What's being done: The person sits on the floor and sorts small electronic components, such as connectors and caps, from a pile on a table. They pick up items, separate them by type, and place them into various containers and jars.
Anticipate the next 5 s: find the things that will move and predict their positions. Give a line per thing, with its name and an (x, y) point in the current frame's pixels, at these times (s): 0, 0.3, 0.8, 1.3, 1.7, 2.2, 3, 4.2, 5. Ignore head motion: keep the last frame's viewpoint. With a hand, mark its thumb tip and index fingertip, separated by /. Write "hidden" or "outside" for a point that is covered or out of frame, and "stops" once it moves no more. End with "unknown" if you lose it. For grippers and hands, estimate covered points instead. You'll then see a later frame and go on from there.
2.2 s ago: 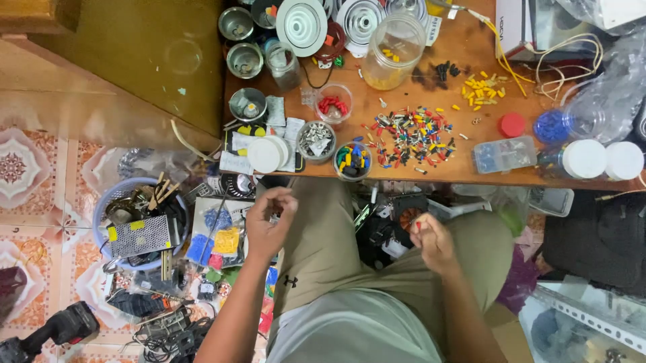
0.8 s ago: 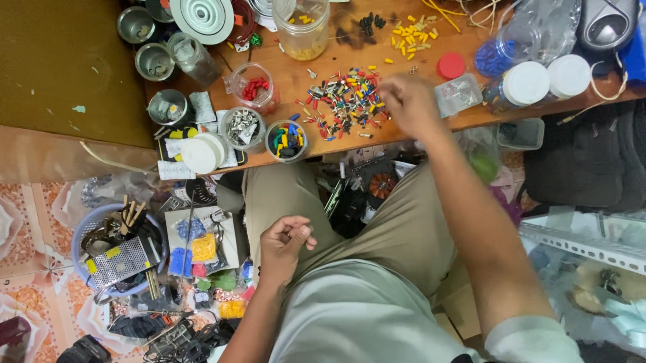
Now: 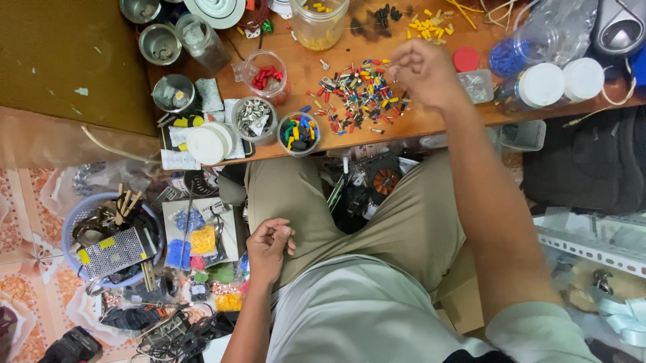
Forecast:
red insulated terminal: hidden (388, 104) (386, 165) (392, 178) (390, 176) (383, 173) hidden (407, 150) (342, 204)
left hand: (288, 229)/(288, 224) (323, 211)/(326, 205) (381, 173)/(377, 162) (390, 182)/(389, 170) (385, 178)/(386, 170) (376, 176)/(376, 169) (367, 176)/(369, 170) (297, 203)/(300, 206) (335, 207)/(336, 199)
right hand: (390, 74)/(391, 64) (390, 100)/(387, 93) (384, 162)/(383, 162) (402, 163)/(395, 178) (397, 169)/(390, 175) (395, 164)/(390, 176) (391, 169)/(394, 160) (412, 148)/(407, 137) (350, 206)/(343, 193)

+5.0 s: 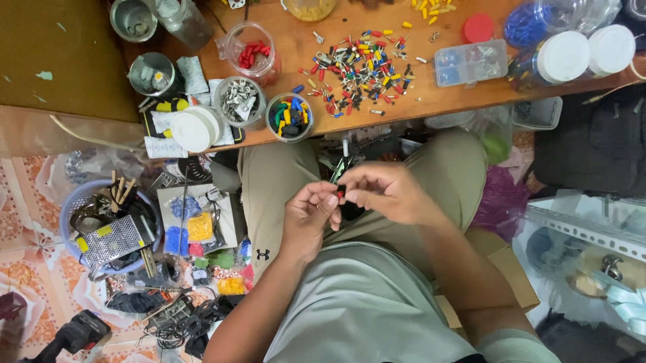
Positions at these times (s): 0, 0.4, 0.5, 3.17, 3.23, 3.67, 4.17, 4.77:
red insulated terminal: (340, 194) (340, 185) (340, 182) outside stops
left hand: (334, 197)/(335, 187) (328, 201)/(327, 190) (321, 201)/(319, 189) unknown
right hand: (349, 196)/(341, 183) (340, 197)/(333, 194) (348, 178)/(342, 174) outside (356, 9)/(366, 3) outside (379, 46)/(383, 45) (279, 39)/(281, 29)

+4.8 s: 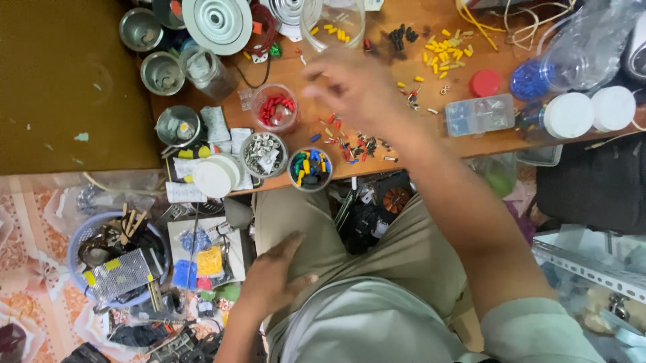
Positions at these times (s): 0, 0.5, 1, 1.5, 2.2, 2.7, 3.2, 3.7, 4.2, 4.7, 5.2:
red plastic cap: hidden (374, 95) (383, 93) (372, 64) hidden hidden hidden hidden hidden hidden hidden
red plastic cap: hidden hidden hidden hidden hidden (335, 118) (335, 116) (338, 98) hidden hidden hidden
left hand: (315, 277)/(302, 233) (314, 285)/(306, 242) (313, 285)/(305, 244) (312, 286)/(306, 246) (313, 285)/(306, 246) (314, 285)/(306, 244) (312, 284)/(305, 243) (311, 284)/(304, 242) (311, 285)/(306, 241) (316, 279)/(307, 237) (317, 279)/(307, 236)
right hand: (305, 89)/(307, 79) (379, 98)/(367, 88) (384, 96)/(383, 87) (377, 65)/(372, 60) (288, 91)/(282, 78) (345, 124)/(340, 120) (342, 120)/(329, 110) (341, 104)/(333, 101) (281, 110)/(267, 88) (408, 94)/(402, 92) (396, 91)/(393, 91)

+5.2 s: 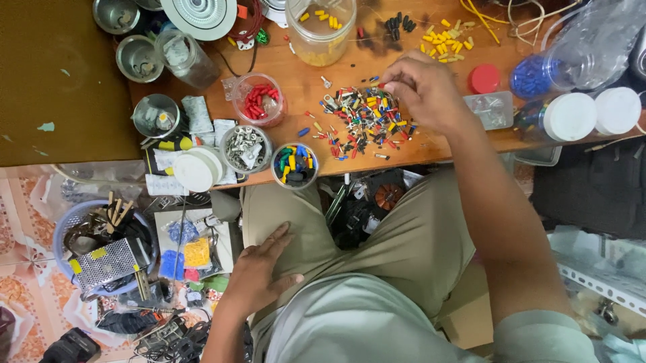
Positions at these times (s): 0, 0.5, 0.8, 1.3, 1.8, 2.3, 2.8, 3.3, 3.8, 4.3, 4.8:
red plastic cap: (382, 86) (366, 41) stops
yellow plastic cap: hidden hidden hidden hidden hidden hidden hidden (371, 101) (368, 103) (387, 108) (392, 77)
right hand: (387, 85)/(384, 85) (374, 42)/(376, 34) (410, 78)/(404, 72) (412, 82)/(407, 77) (432, 74)/(426, 60) (426, 65)/(421, 52) (426, 56)/(422, 47) (381, 99)/(371, 95) (378, 105)/(366, 98) (390, 109)/(382, 102) (396, 73)/(395, 79)

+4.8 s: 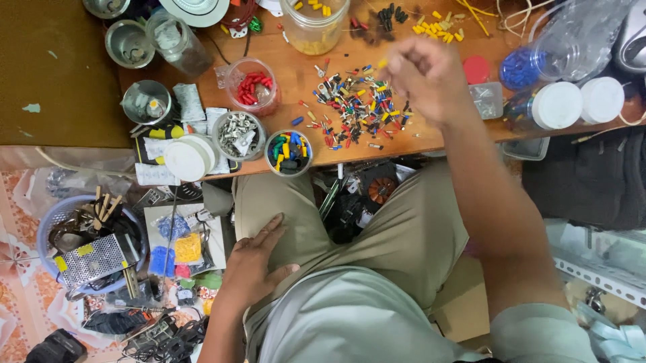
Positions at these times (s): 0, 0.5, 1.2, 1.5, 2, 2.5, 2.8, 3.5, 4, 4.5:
left hand: (296, 266)/(286, 223) (295, 266)/(286, 223) (360, 204)/(353, 189) (363, 103)/(362, 85) (336, 105)/(354, 80) (415, 120)/(420, 120) (381, 164)/(374, 150) (292, 231)/(291, 223) (294, 229)/(292, 223) (302, 230)/(301, 224)

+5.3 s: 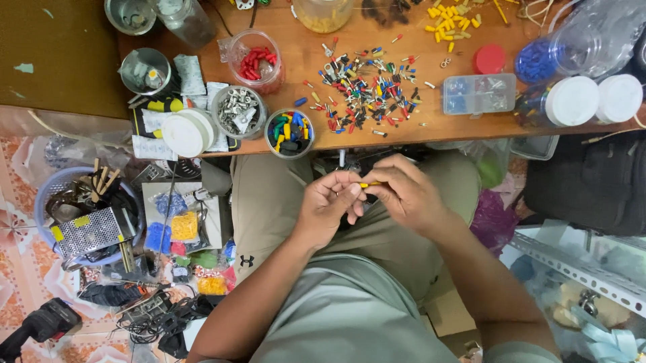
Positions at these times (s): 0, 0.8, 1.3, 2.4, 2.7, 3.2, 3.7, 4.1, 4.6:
small blue terminal: hidden hidden hidden hidden hidden hidden hidden (353, 150) (373, 123)
left hand: (357, 187)/(362, 180) (354, 190)/(355, 184) (353, 189)/(354, 183) (311, 201)/(320, 207) (319, 207)/(326, 217) (317, 207)/(325, 212) (318, 201)/(327, 198) (327, 137)/(365, 127) (353, 106)/(382, 100)
right hand: (370, 185)/(366, 177) (367, 185)/(367, 187) (367, 184)/(369, 191) (386, 61)/(382, 61) (376, 98)/(376, 85) (381, 44)/(378, 42) unknown

